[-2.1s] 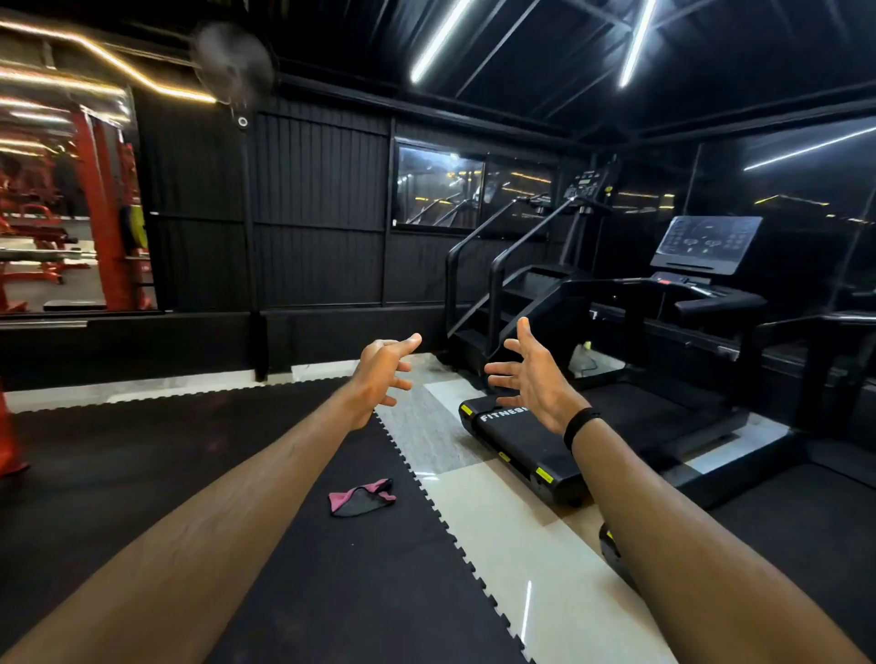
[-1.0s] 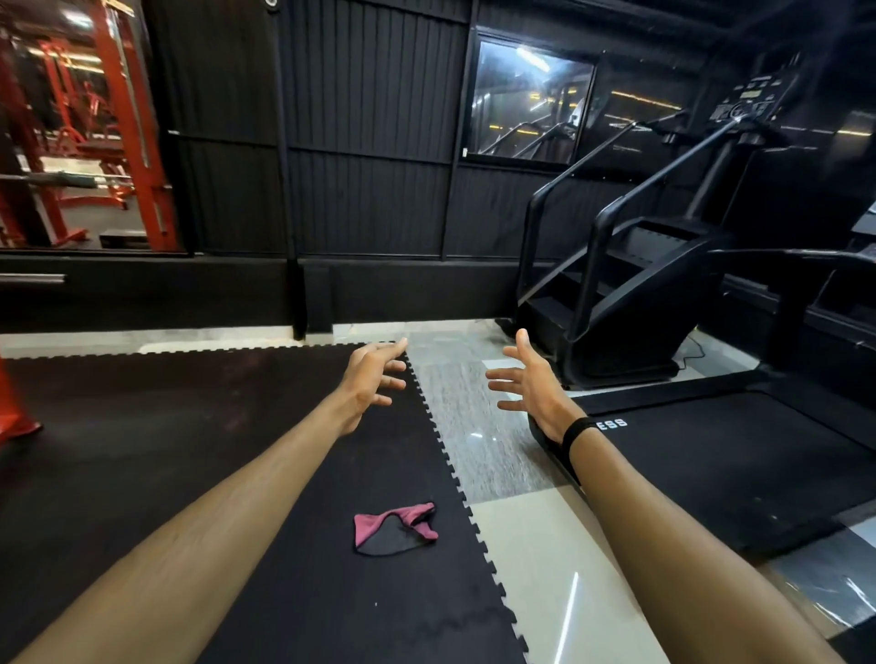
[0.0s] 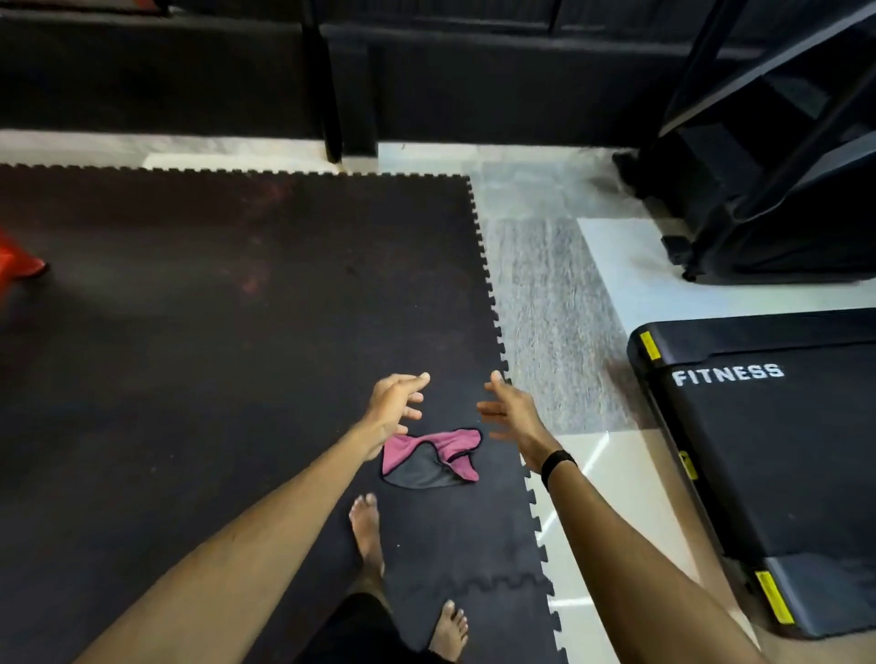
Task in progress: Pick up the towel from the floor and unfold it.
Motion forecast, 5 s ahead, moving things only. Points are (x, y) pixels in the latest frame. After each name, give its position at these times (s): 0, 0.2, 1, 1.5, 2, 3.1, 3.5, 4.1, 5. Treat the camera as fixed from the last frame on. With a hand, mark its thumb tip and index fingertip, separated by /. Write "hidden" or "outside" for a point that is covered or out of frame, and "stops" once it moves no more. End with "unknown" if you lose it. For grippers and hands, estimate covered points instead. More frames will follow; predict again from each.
pink and grey towel: (430, 459) (430, 459) (432, 451) (445, 403) (495, 267) (557, 158) (574, 159) (601, 174) (671, 125)
left hand: (426, 374)/(422, 381) (411, 374)/(408, 383) (424, 455)/(420, 458) (440, 397)/(447, 381) (495, 189)/(488, 183) outside outside (576, 46)/(588, 38) (676, 27)/(672, 4)
right hand: (489, 372)/(477, 386) (460, 373)/(454, 388) (433, 471)/(437, 470) (453, 399)/(448, 388) (548, 239)/(554, 240) outside/(622, 2) (648, 10)/(643, 33) (725, 19)/(704, 21) (758, 50)/(768, 72)

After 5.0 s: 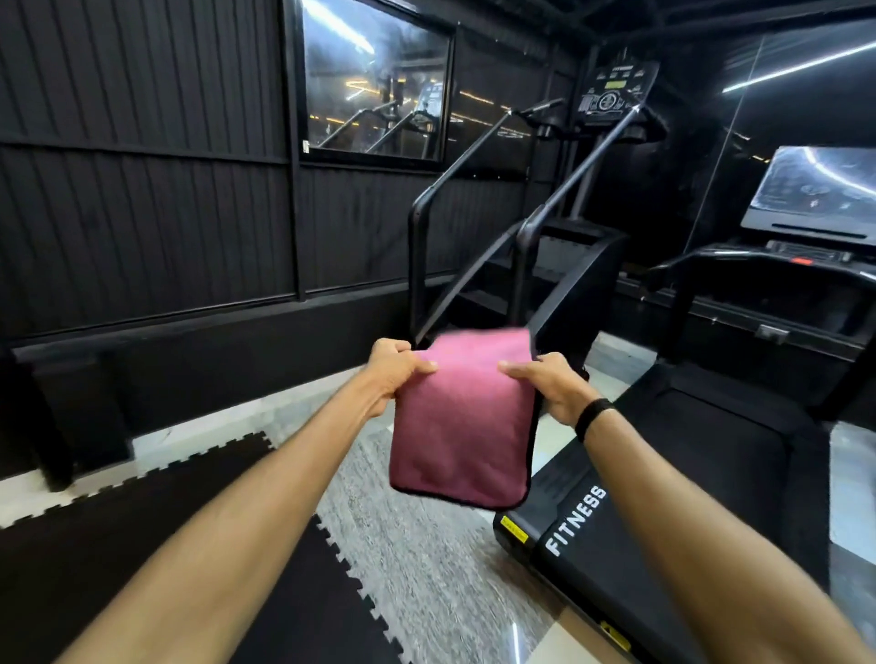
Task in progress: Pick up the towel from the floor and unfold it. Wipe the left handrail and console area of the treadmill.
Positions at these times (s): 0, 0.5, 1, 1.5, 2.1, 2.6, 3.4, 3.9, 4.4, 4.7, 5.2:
pink and grey towel: (463, 415) (535, 373) (654, 344) (663, 319) (692, 290) (711, 268) (678, 237) (663, 250) (651, 274) (656, 262) (658, 262)
left hand: (438, 368)/(425, 351) (496, 351)/(496, 325) (631, 300)/(627, 293) (647, 287)/(646, 279) (673, 269)/(672, 256) (690, 257)/(689, 252) (655, 227)/(651, 221) (644, 249)/(643, 257) (633, 258)/(633, 264) (629, 256)/(625, 264) (629, 249)/(621, 261)
right hand: (499, 368)/(509, 373) (572, 361)/(589, 330) (698, 315)/(704, 311) (699, 302)/(705, 300) (720, 275)/(724, 275) (732, 259)/(734, 258) (692, 219)/(693, 217) (682, 257)/(683, 256) (640, 271)/(638, 274) (649, 261)/(647, 268) (650, 259)/(651, 266)

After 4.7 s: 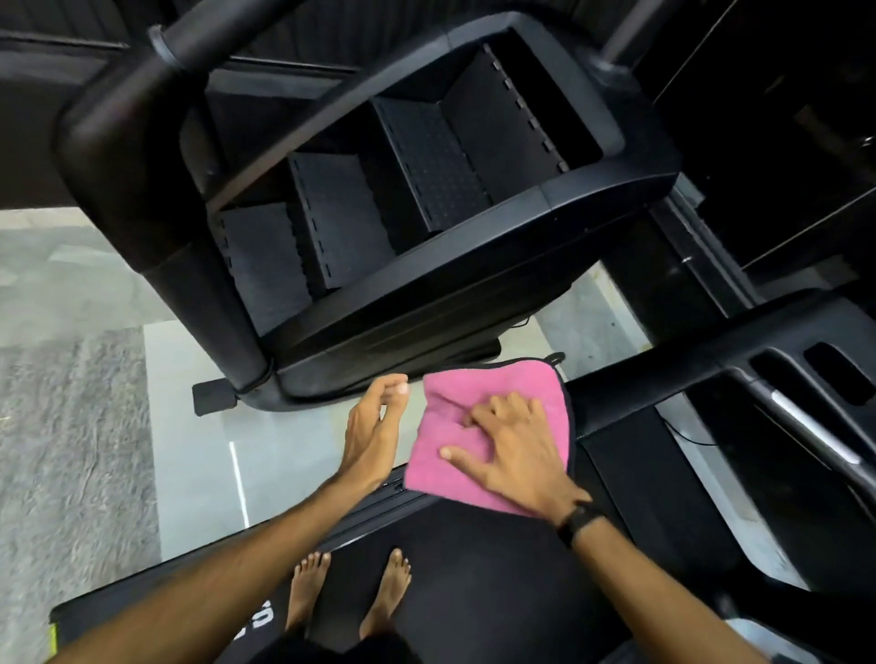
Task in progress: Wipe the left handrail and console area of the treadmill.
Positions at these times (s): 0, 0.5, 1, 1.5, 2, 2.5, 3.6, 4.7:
pink and grey towel: (489, 435) (505, 431) (543, 403) (544, 399) (538, 397) (550, 393) (524, 405) (540, 406)
left hand: (402, 386)/(412, 380) (418, 364)/(423, 356) (418, 355)/(421, 350) (426, 355)/(431, 350) (415, 348)/(422, 347) (421, 357)/(428, 359) (441, 359)/(448, 363) (477, 369)/(467, 360)
right hand: (447, 441)/(465, 426) (479, 415)/(493, 415) (496, 392)/(505, 388) (487, 388)/(505, 388) (491, 383)/(514, 386) (493, 381)/(515, 382) (475, 383)/(497, 391) (499, 407)/(512, 393)

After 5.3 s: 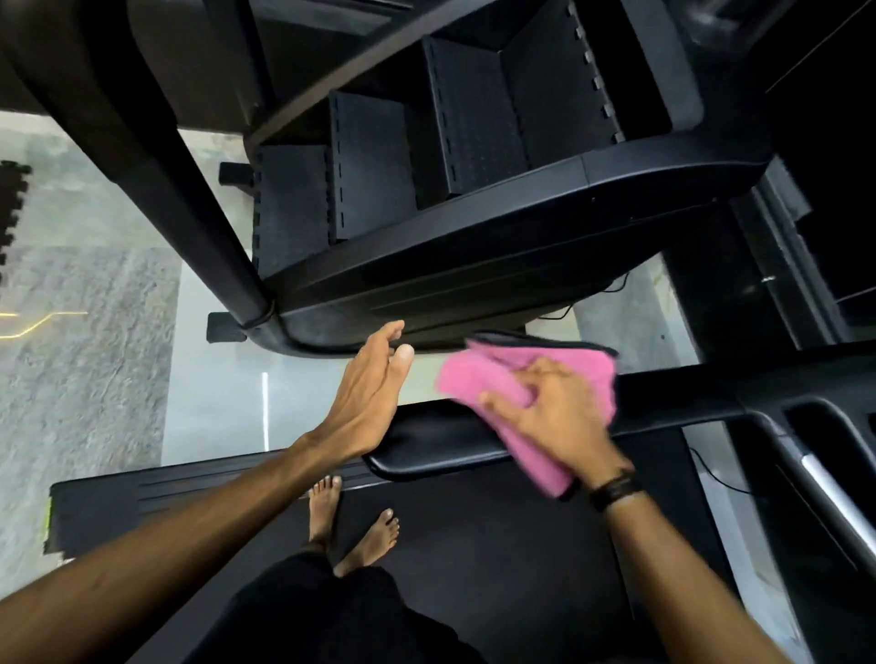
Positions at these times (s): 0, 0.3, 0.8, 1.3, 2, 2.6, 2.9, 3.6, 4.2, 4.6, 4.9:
pink and grey towel: (537, 401) (484, 382) (469, 386) (485, 395) (624, 382) (587, 367) (598, 377) (546, 371) (594, 399) (597, 391) (627, 363)
left hand: (404, 347)/(402, 323) (400, 346)/(403, 324) (408, 350)/(413, 325) (426, 354)/(417, 327) (487, 375)/(448, 341) (501, 360)/(463, 332) (480, 337)/(447, 317) (498, 336)/(467, 319) (546, 353)/(516, 330) (555, 384)/(506, 410) (562, 395)/(509, 408)
right hand: (489, 389)/(510, 379) (421, 382)/(448, 373) (408, 386)/(435, 383) (415, 386)/(443, 376) (573, 376)/(585, 367) (529, 370)/(550, 363) (551, 375)/(562, 373) (494, 372)/(514, 367) (563, 394)/(574, 386) (561, 381)/(573, 372) (584, 359)/(601, 353)

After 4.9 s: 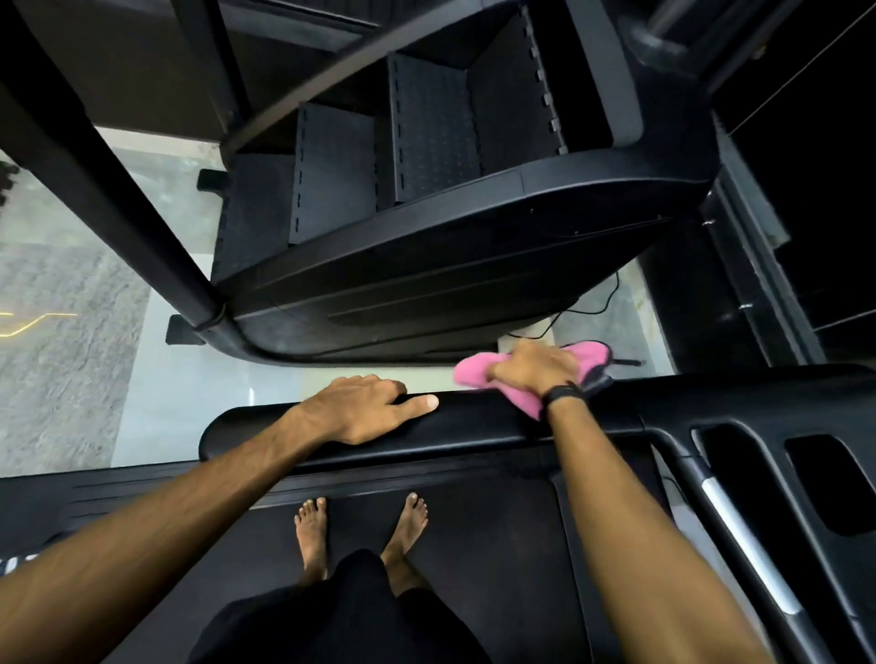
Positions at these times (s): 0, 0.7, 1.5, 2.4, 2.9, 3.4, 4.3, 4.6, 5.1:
pink and grey towel: (534, 374) (507, 385) (567, 388) (617, 390) (639, 394) (659, 379) (650, 379) (725, 365) (743, 361)
left hand: (437, 399)/(400, 413) (435, 372)/(412, 360) (503, 370)/(482, 368) (572, 377)/(545, 383) (587, 355)/(550, 385) (584, 344)/(551, 359) (624, 324)/(589, 345) (677, 331)/(636, 338) (701, 317)/(668, 326)
right hand: (487, 367)/(512, 363) (481, 373)/(484, 354) (532, 384)/(544, 374) (576, 378)/(582, 363) (613, 385)/(618, 374) (623, 365)/(626, 363) (625, 369)/(630, 371) (673, 349)/(694, 359) (689, 354)/(699, 351)

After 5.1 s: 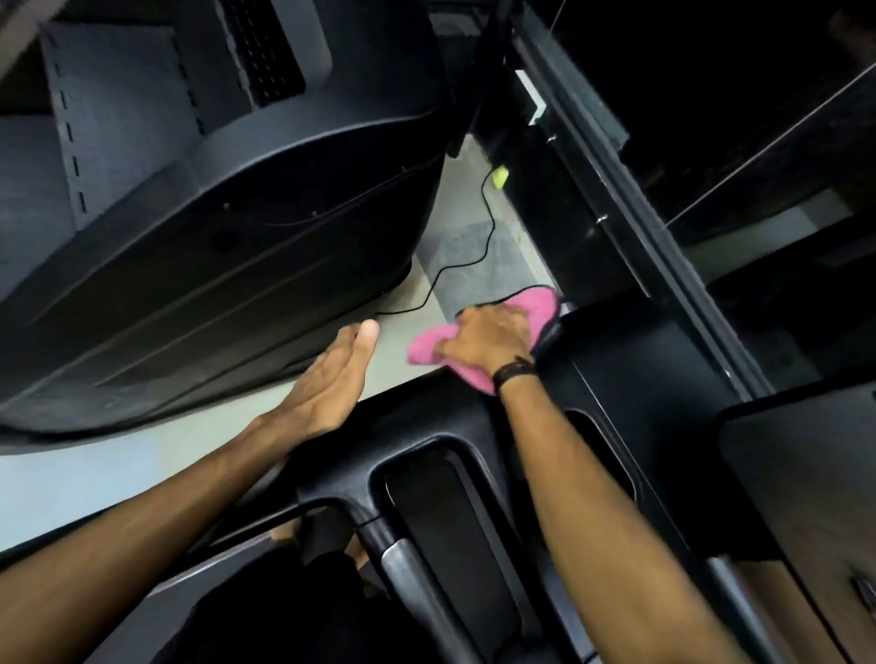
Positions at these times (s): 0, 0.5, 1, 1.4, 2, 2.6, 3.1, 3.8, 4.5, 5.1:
pink and grey towel: (489, 337) (496, 337) (502, 339) (560, 314) (552, 372) (658, 448) (656, 504) (522, 457) (604, 529) (571, 507)
left hand: (372, 320)/(378, 327) (412, 312)/(427, 330) (417, 303)/(427, 333) (411, 304)/(420, 319) (473, 335)/(474, 325) (510, 395)/(512, 353) (506, 391)/(505, 348) (474, 342)/(486, 313) (489, 356)/(501, 325) (495, 365)/(510, 333)
right hand: (420, 350)/(448, 334) (437, 330)/(466, 328) (442, 338)/(477, 340) (485, 312)/(522, 312) (520, 358)/(543, 353) (626, 442)/(661, 435) (623, 461)/(677, 452) (475, 462)/(524, 446) (566, 473)/(595, 488) (501, 423)/(535, 475)

